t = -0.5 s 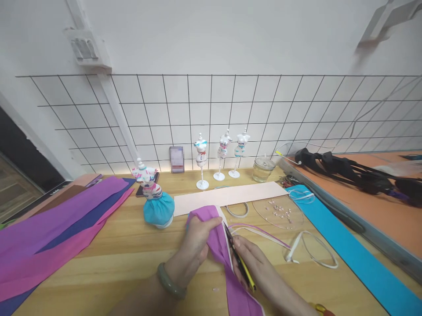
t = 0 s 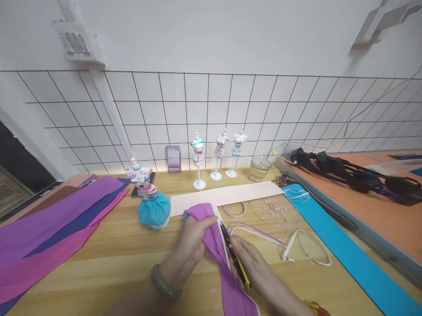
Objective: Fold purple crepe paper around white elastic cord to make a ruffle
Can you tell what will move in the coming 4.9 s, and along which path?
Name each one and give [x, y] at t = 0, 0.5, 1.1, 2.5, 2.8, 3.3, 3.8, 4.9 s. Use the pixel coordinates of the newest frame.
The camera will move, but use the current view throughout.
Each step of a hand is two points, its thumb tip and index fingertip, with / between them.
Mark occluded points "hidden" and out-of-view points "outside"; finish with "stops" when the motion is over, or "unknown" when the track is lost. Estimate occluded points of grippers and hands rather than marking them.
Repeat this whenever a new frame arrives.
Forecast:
purple crepe paper strip with white edge: [222, 259] [224, 264] [226, 270] [226, 267] [226, 266] [225, 264] [224, 257] [224, 256]
left hand: [221, 217]/[215, 209] [227, 221]/[219, 215] [227, 222]/[220, 216] [226, 224]/[219, 216] [225, 224]/[219, 218] [225, 223]/[219, 217] [228, 222]/[221, 218] [229, 222]/[224, 220]
right hand: [230, 239]/[222, 254] [231, 239]/[230, 262] [230, 241]/[229, 258] [230, 238]/[233, 258] [230, 238]/[231, 258] [230, 237]/[231, 259] [229, 236]/[229, 255] [233, 236]/[232, 255]

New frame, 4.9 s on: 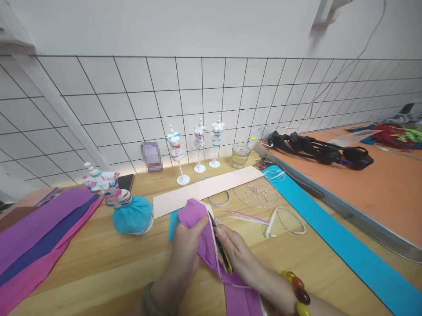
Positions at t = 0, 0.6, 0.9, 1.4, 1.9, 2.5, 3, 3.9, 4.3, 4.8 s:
right hand: [217, 228]/[217, 247] [217, 226]/[216, 245] [217, 227]/[217, 245] [219, 225]/[216, 242] [219, 225]/[214, 239] [217, 225]/[214, 239] [217, 227]/[217, 244] [214, 233]/[215, 251] [215, 230]/[218, 248] [217, 229]/[219, 249]

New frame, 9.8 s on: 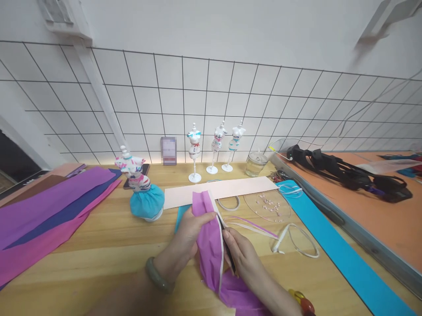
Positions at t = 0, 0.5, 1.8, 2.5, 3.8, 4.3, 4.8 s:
purple crepe paper strip with white edge: [210, 253] [211, 253] [215, 262] [214, 260] [212, 259] [215, 264] [215, 266]
left hand: [219, 213]/[213, 206] [219, 214]/[213, 206] [225, 218]/[219, 211] [224, 219]/[219, 213] [220, 214]/[216, 210] [224, 217]/[220, 210] [224, 217]/[220, 211]

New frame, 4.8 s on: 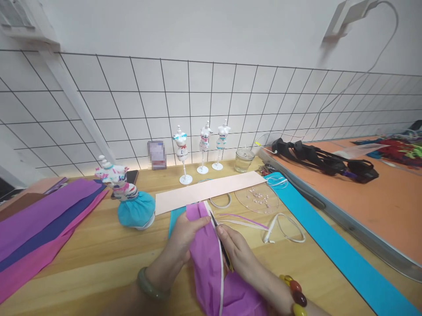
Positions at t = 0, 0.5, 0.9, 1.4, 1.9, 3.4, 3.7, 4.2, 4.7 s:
purple crepe paper strip with white edge: [208, 266] [209, 266] [207, 265] [206, 266] [210, 269] [210, 272] [211, 273] [209, 287] hidden
black and yellow thread snips: [222, 244] [221, 244] [221, 244] [221, 246] [223, 242] [225, 241] [227, 236] [225, 231] [225, 231]
left hand: [214, 217]/[211, 211] [214, 217]/[211, 212] [211, 213]/[207, 209] [210, 213]/[205, 208] [217, 221]/[212, 218] [219, 224]/[216, 221] [219, 223]/[217, 220] [214, 215]/[213, 206] unknown
right hand: [218, 227]/[217, 244] [218, 227]/[217, 244] [217, 229]/[218, 246] [217, 230]/[215, 247] [219, 226]/[213, 239] [221, 226]/[217, 239] [224, 219]/[223, 238] [230, 213]/[236, 232] [237, 123]/[244, 163]

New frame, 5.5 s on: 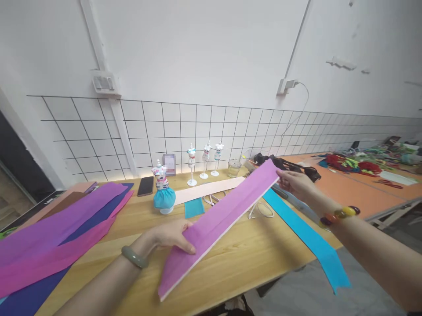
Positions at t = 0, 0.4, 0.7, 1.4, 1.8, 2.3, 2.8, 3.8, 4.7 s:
purple crepe paper strip with white edge: [221, 219] [223, 239] [221, 240] [213, 240] stops
left hand: [197, 254]/[207, 239] [170, 261]/[177, 250] [180, 251]/[181, 230] [199, 301]/[204, 255] [195, 291]/[201, 252] [146, 295]/[154, 264] [145, 250]/[149, 233] [160, 193]/[153, 185] [168, 185]/[161, 176]
right hand: [278, 176]/[279, 181] [280, 221]/[284, 225] [270, 232]/[269, 225] [248, 267]/[244, 238] [270, 257]/[270, 232] unknown

